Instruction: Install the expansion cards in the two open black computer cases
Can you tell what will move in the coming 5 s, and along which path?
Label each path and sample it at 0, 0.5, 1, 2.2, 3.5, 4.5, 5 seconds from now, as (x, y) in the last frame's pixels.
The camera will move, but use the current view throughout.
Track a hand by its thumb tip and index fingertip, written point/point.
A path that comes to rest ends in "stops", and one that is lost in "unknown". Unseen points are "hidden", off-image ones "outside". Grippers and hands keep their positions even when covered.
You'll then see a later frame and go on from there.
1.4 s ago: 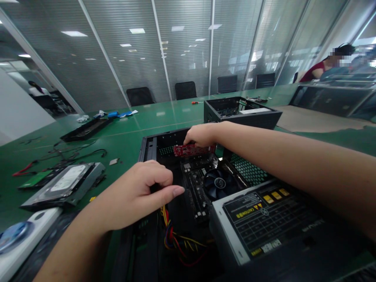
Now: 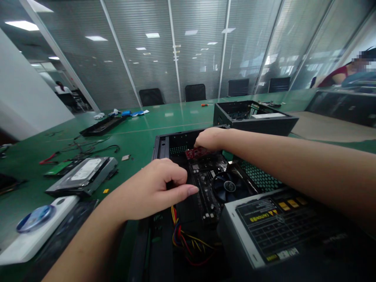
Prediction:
red expansion card: (201, 153) (201, 151) (203, 152) (170, 116) stops
black computer case with dark fan: (228, 205) (228, 205) (228, 205) (215, 202) (159, 128) stops
black computer case with teal fan: (254, 119) (254, 119) (254, 119) (254, 119) (243, 123) (258, 158) (255, 230)
left hand: (197, 189)/(174, 196) (197, 190)/(174, 197) (197, 188)/(174, 197) (194, 201)/(177, 202) (147, 180)/(141, 190) (172, 169)/(165, 169) (203, 188)/(185, 198)
right hand: (204, 148)/(199, 150) (205, 149)/(197, 150) (206, 149)/(197, 149) (268, 261)/(224, 224) (224, 120)/(226, 109) (241, 174)/(248, 165) unknown

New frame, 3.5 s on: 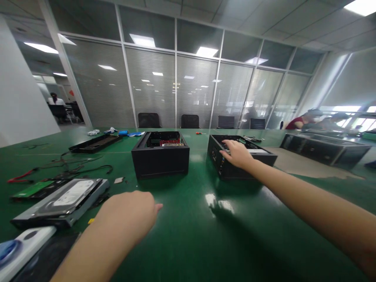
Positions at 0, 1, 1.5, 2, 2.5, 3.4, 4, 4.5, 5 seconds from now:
black computer case with teal fan: (240, 157) (254, 188) (262, 262) (260, 264) (255, 256) stops
dark expansion card: hidden hidden (223, 189) (223, 189) (214, 185) (207, 181) (204, 182) (202, 183) (201, 189)
left hand: (155, 207)/(145, 218) (180, 196)/(171, 196) (215, 217)/(197, 227) (217, 221)/(193, 229) (212, 218)/(192, 229) (209, 215)/(194, 230) (209, 215)/(194, 229) (211, 216)/(193, 229) (212, 216)/(195, 232)
right hand: (222, 152)/(223, 143) (244, 204)/(248, 195) unknown

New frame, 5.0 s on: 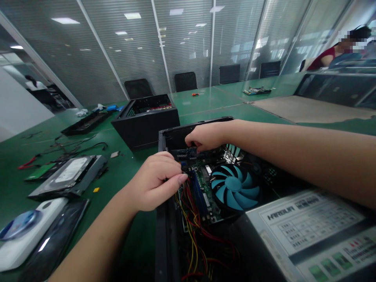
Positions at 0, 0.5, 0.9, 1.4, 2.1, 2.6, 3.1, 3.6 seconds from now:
dark expansion card: (191, 153) (191, 154) (192, 156) (192, 158) (191, 152) (196, 147) stops
right hand: (200, 152)/(191, 148) (201, 156)/(192, 151) (204, 157)/(190, 151) (209, 162)/(189, 155) (198, 151)/(187, 150) (202, 142)/(191, 142) (203, 140)/(198, 142) (204, 139)/(199, 142)

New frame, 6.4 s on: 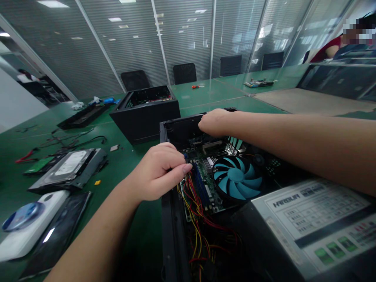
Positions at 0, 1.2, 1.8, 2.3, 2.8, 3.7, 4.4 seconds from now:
black computer case with teal fan: (241, 196) (237, 159) (247, 148) (253, 141) (248, 105) (255, 102) (255, 102)
left hand: (190, 167)/(171, 182) (159, 151)/(161, 139) (152, 147)/(152, 126) (186, 160)/(187, 152) (194, 171)/(195, 170) (187, 165)/(185, 165) (180, 156)/(177, 149)

